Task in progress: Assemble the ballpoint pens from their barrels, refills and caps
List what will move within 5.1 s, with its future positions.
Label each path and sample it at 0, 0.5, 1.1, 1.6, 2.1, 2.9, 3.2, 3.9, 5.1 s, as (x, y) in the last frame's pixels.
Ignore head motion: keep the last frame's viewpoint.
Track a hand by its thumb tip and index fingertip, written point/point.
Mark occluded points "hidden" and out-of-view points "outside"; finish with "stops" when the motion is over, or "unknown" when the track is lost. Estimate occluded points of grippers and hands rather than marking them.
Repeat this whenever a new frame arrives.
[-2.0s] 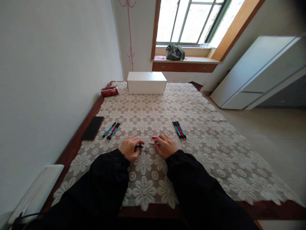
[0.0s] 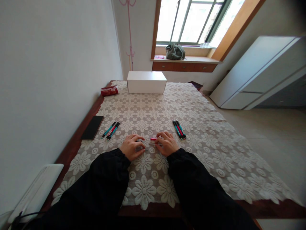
left hand: (144, 150)/(144, 149) (144, 149)/(143, 149) (144, 149)/(144, 149) (144, 149)/(144, 149) (144, 149)/(143, 149) (137, 145)/(141, 141) (138, 144)/(142, 141) (144, 149)/(144, 149) (144, 149)/(144, 149)
right hand: (156, 144)/(155, 144) (155, 145)/(155, 145) (156, 144)/(155, 144) (156, 144)/(155, 144) (156, 144)/(154, 144) (162, 139)/(160, 140) stops

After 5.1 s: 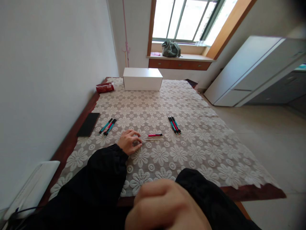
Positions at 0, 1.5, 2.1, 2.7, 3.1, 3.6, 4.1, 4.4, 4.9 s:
white pen refill: (153, 139) (150, 140) (148, 142) (147, 142) (147, 140) (147, 140) (147, 140) stops
left hand: (141, 144)/(141, 144) (139, 141)/(141, 137) (140, 142)/(140, 143) (141, 142)/(141, 143) stops

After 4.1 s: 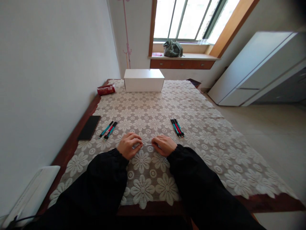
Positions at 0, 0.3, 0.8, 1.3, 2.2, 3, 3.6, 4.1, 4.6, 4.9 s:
black pen grip and tip: hidden hidden hidden (137, 140) (140, 142) (142, 143) (140, 141) (142, 143) (142, 144) (140, 142)
left hand: (142, 145)/(142, 146) (143, 146)/(143, 146) (143, 145)/(143, 145) (137, 142)/(139, 140) (140, 144)/(143, 143) (142, 146)/(144, 144) (140, 143)/(142, 141) (143, 146)/(144, 144) (143, 147)/(145, 145) (141, 144)/(144, 142)
right hand: (153, 145)/(153, 146) (151, 145)/(150, 146) (149, 147)/(147, 146) (151, 144)/(149, 143) (150, 144)/(148, 144) (149, 145)/(147, 145) (152, 143)/(151, 140) (149, 145)/(149, 146) (149, 146)/(149, 147) (150, 143)/(150, 142)

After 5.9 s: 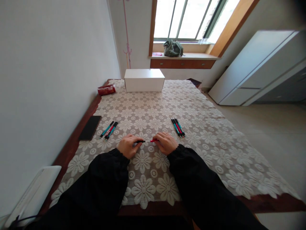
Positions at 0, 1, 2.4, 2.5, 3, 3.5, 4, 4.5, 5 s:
right hand: (155, 142)/(153, 142) (150, 146)/(148, 144) stops

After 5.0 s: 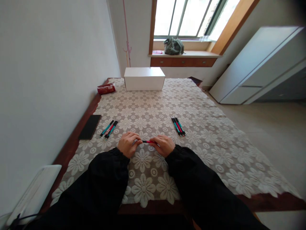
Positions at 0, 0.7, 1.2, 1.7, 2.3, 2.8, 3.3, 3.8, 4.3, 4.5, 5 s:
red pen barrel: (151, 142) (152, 135) (152, 135) (151, 136) (161, 130) (173, 128) (175, 127) stops
black pen grip and tip: (143, 141) (141, 136) (141, 137) (141, 138) (155, 126) (167, 122) (171, 121) stops
teal pen barrel: (111, 131) (111, 131) (111, 131) (111, 131) (111, 131) (111, 131) (117, 129) (128, 130) (132, 135) (132, 136) (141, 141)
black pen grip and tip: (116, 123) (116, 123) (116, 123) (116, 123) (116, 123) (116, 123) (121, 124) (131, 124) (135, 124) (134, 124) (134, 131)
left hand: (141, 141)/(140, 141) (139, 138)/(137, 138) (140, 140)/(139, 139) (141, 140)/(139, 140) (130, 131)/(128, 129) (115, 130)/(111, 129) (117, 129)/(114, 130) (126, 130)/(125, 132) (135, 132)/(132, 133) (136, 134)/(134, 132) (142, 139)/(138, 136)
right hand: (150, 143)/(150, 143) (156, 135)/(156, 136) (157, 136)/(153, 132) (156, 136)/(152, 136) (164, 133)/(163, 132) (175, 131)/(177, 131) (176, 130)/(178, 132) (177, 129)/(179, 132) (178, 129)/(180, 131) (177, 129)/(180, 132) (153, 140)/(155, 140)

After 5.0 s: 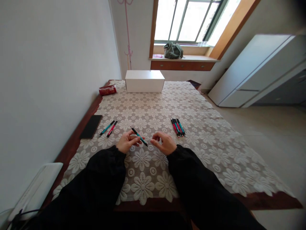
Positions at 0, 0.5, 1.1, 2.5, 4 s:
teal pen barrel: (141, 139) (149, 138) (148, 141) (149, 142) (152, 141)
black pen grip and tip: (134, 131) (139, 137) (140, 141) (140, 143) (137, 141)
left hand: (142, 139)/(138, 137) (141, 140)/(138, 136) (139, 140)/(137, 145) (140, 141)/(139, 147) (139, 141)/(140, 142)

